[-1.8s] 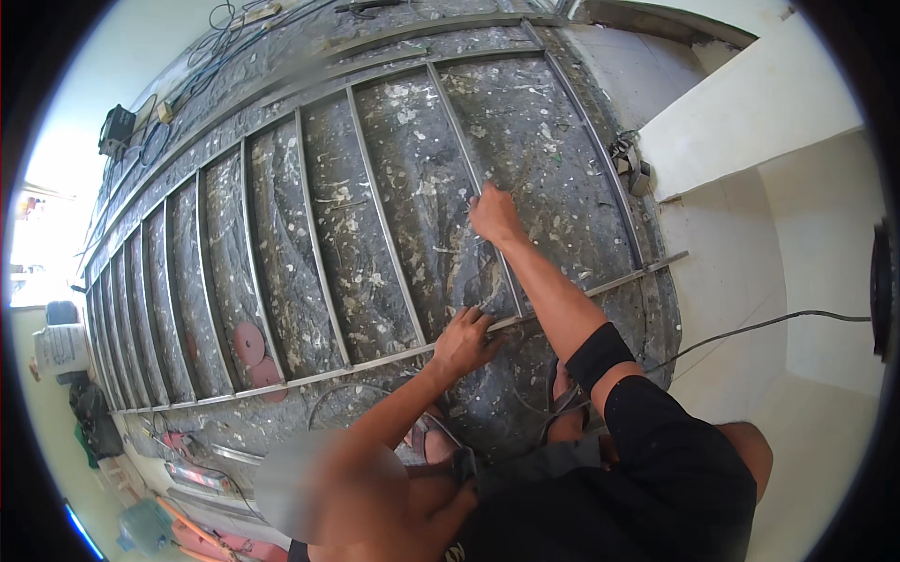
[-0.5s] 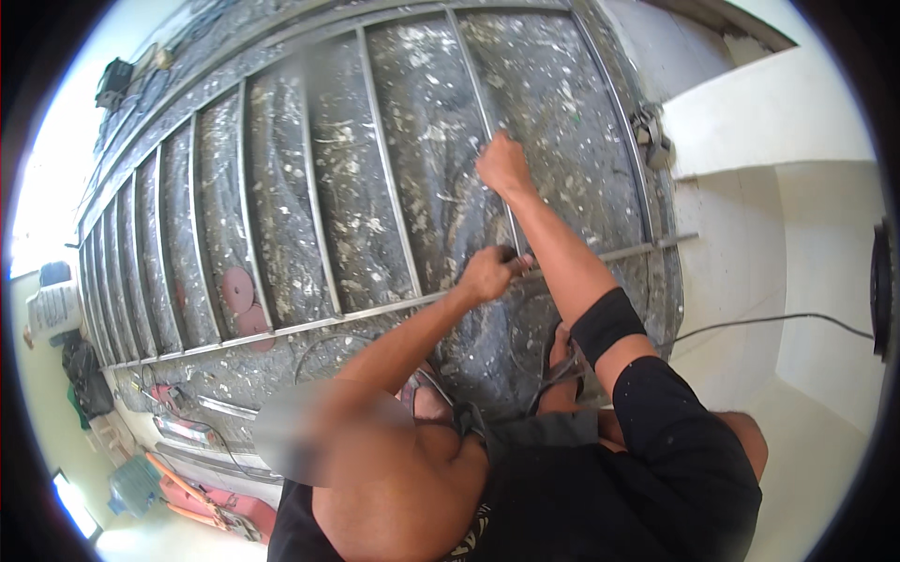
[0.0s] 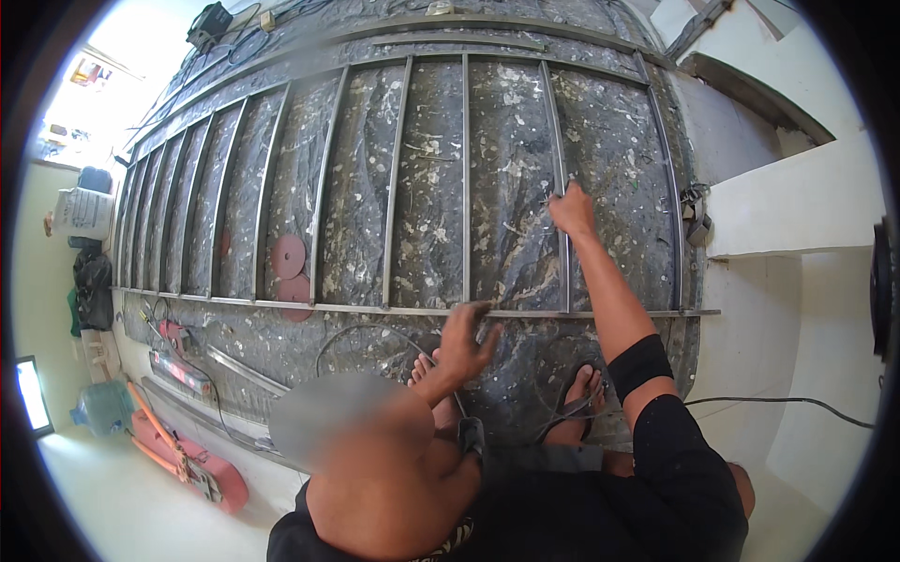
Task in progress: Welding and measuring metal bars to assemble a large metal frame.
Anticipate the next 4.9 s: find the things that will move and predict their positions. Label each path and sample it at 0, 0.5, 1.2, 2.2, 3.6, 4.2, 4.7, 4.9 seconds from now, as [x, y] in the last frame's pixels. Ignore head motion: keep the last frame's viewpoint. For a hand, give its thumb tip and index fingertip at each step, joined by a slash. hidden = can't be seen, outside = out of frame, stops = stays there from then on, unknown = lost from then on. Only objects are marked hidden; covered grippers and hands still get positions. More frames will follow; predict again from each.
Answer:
short steel bar with green mark: [457, 39] [457, 39] [457, 39] [450, 35] [451, 150] [437, 161] [456, 159] [448, 168]
steel crossbar tube: [467, 176] [467, 176] [467, 176] [467, 176] [473, 173] [471, 176] [489, 170] [484, 168]
left hand: [498, 327]/[486, 306] [409, 276]/[399, 268] [422, 274]/[411, 260] [390, 122]/[390, 114] [484, 267]/[462, 261] [478, 263]/[465, 267] [484, 266]/[472, 266] [481, 267]/[472, 272]
right hand: [553, 194]/[567, 191] [552, 208]/[571, 201] [570, 206]/[587, 208] [485, 42]/[489, 39] [437, 150]/[447, 149] [424, 148]/[432, 157] [439, 154]/[447, 152] [434, 167]/[443, 164]

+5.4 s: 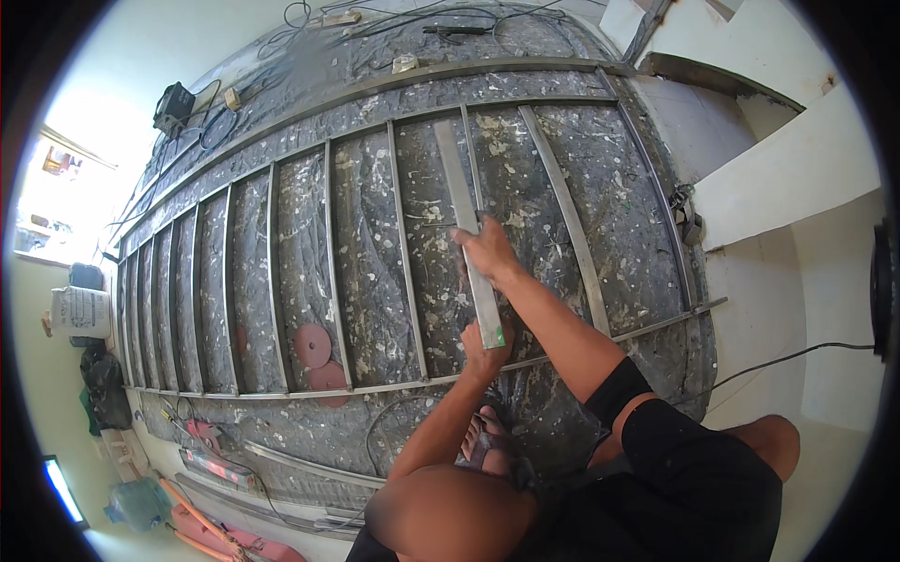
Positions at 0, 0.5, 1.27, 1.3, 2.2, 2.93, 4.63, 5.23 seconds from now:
short steel bar with green mark: [468, 232] [526, 185] [553, 249] [554, 252] [540, 258] [531, 231] [518, 234] [518, 234]
steel crossbar tube: [481, 218] [482, 233] [485, 243] [485, 246] [488, 237] [480, 241] stops
white tape measure: [405, 63] [405, 63] [405, 63] [405, 63] [405, 63] [405, 63] [537, 90] [593, 370]
left hand: [497, 319]/[489, 323] [501, 315]/[488, 319] [503, 313]/[488, 316] [503, 312]/[489, 315] [505, 308]/[497, 311] [387, 213]/[374, 213] [360, 194]/[356, 191] [560, 386]/[548, 363]
right hand: [449, 233]/[457, 231] [516, 185]/[522, 163] [542, 252]/[552, 233] [544, 257]/[553, 238] [528, 260]/[539, 246] [518, 241]/[537, 231] [548, 107]/[551, 73] [587, 387]/[589, 348]

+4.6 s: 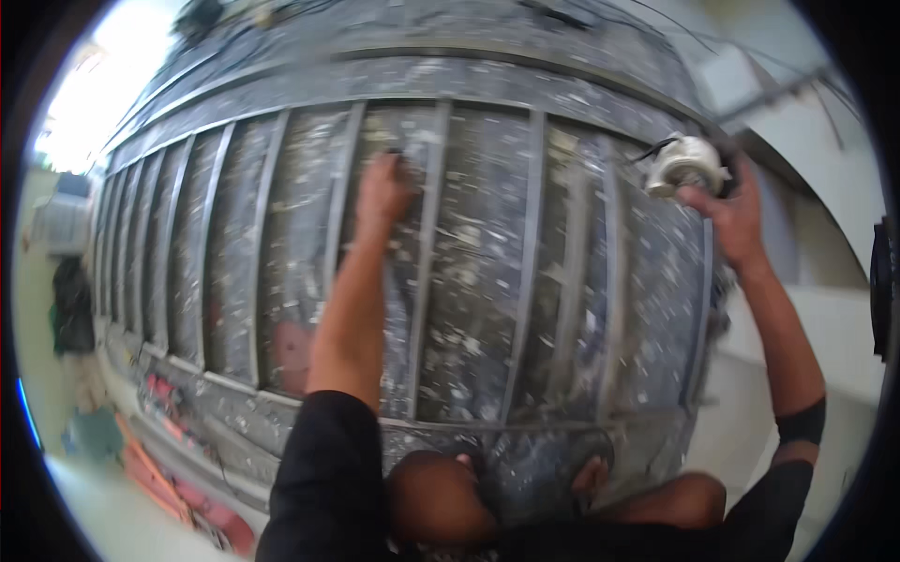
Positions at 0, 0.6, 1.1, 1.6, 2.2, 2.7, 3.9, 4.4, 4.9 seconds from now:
white tape measure: [688, 167] [576, 455] [554, 467] [563, 442] [519, 483] [436, 441] [448, 418] [438, 364] [446, 159]
left hand: [405, 166]/[402, 159] [556, 470]/[550, 432] [564, 504]/[575, 433] [564, 475]/[579, 411] [561, 487]/[553, 449] [456, 422]/[444, 413] [483, 400]/[470, 388] [490, 352]/[475, 342] [492, 144]/[476, 148]
right hand: [685, 188]/[702, 146] [578, 472]/[595, 437] [585, 461]/[568, 449] [572, 464]/[582, 430] [568, 480]/[568, 469] [681, 405]/[676, 407] [683, 393]/[681, 400] [705, 356]/[696, 367] [657, 383]/[654, 389]

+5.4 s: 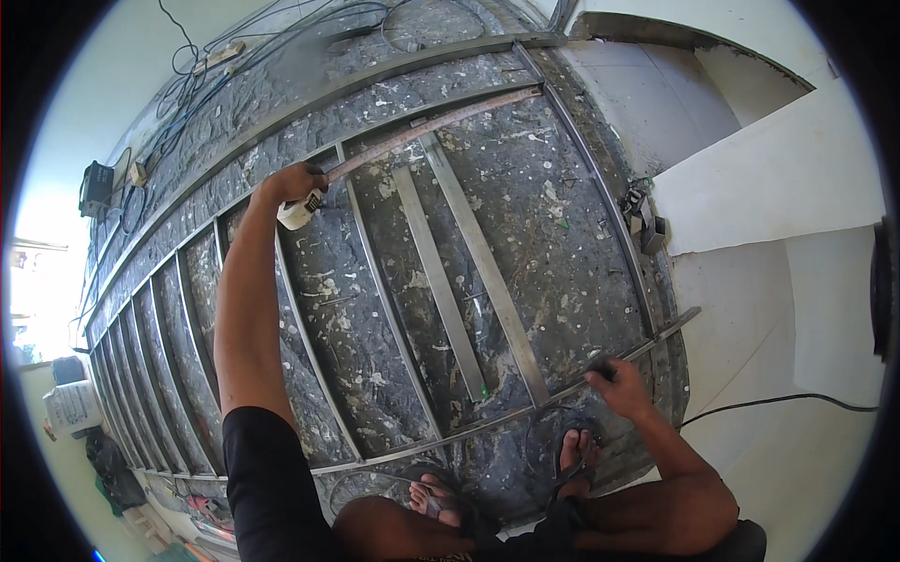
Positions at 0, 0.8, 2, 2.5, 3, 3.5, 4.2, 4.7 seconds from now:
long steel tube: [482, 260] [482, 260] [467, 256] [506, 242] [503, 243] [482, 250] stops
white tape measure: [298, 208] [305, 192] [314, 185] [316, 185] [316, 185] [320, 186] stops
left hand: [326, 180]/[321, 188] [328, 162]/[323, 170] [335, 155]/[327, 158] stops
right hand: [589, 375]/[592, 374] [594, 389]/[598, 383] [508, 379]/[521, 352] [537, 370]/[536, 363] [535, 359]/[532, 353] [522, 367]/[523, 362] [518, 365]/[517, 360] [516, 362]/[517, 359]

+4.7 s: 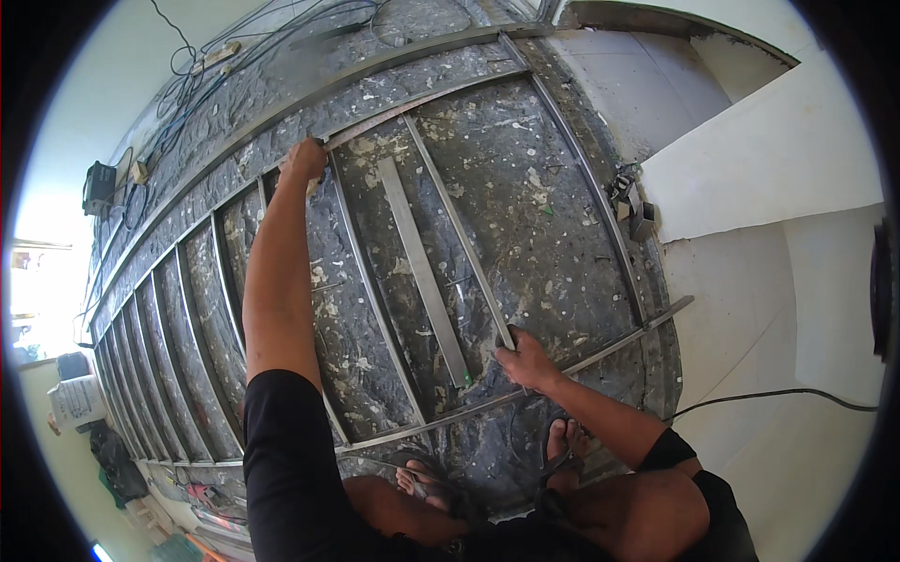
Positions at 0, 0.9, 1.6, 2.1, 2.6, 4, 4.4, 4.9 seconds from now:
long steel tube: [460, 236] [465, 232] [464, 233] [495, 256] [455, 265] [420, 268] [408, 272] [402, 279]
white tape measure: [312, 180] [312, 404] [372, 436] [374, 451] [388, 487] hidden hidden hidden
left hand: [320, 147]/[319, 148] [295, 354]/[308, 356] [363, 389]/[371, 386] [359, 399]/[356, 392] [382, 450]/[359, 454] [406, 353]/[398, 354] stops
right hand: [499, 350]/[500, 347] [488, 331]/[492, 331] [486, 332]/[492, 331] [525, 363]/[525, 367] [483, 361]/[481, 321] [434, 367]/[435, 356] [429, 370]/[428, 325] [431, 378]/[431, 328]

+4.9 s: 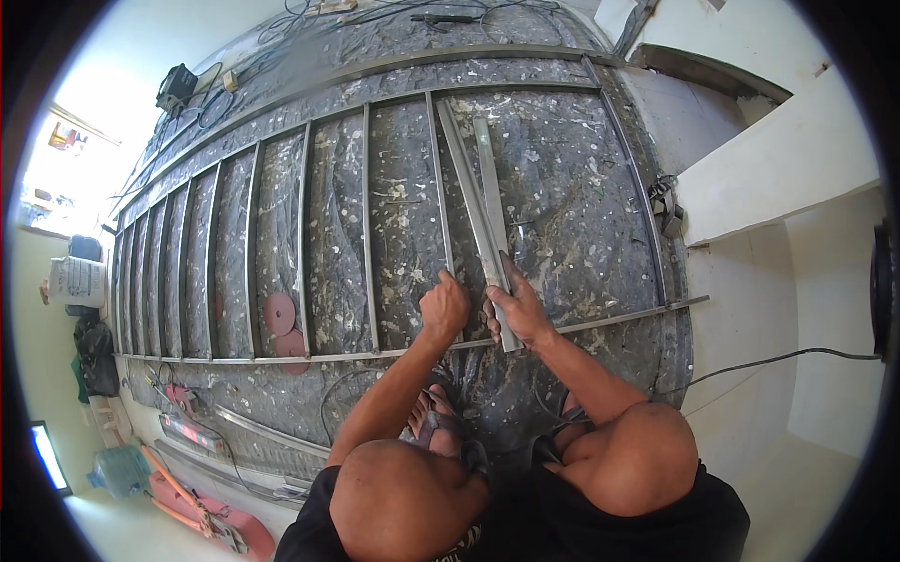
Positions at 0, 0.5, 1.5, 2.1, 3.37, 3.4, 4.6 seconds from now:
long steel tube: [475, 218] [482, 220] [476, 217] [510, 201] [496, 214] [494, 213] [611, 208]
left hand: [459, 287]/[445, 285] [450, 260]/[439, 255] [453, 258]/[444, 255] [453, 259]/[442, 257] [452, 259]/[442, 256] [452, 259]/[443, 256] [417, 300]/[404, 296]
right hand: [489, 292]/[497, 253] [494, 291]/[505, 254] [488, 293]/[496, 254] [520, 296]/[537, 251] [510, 293]/[522, 251] [508, 293]/[520, 250] [621, 318]/[628, 300]

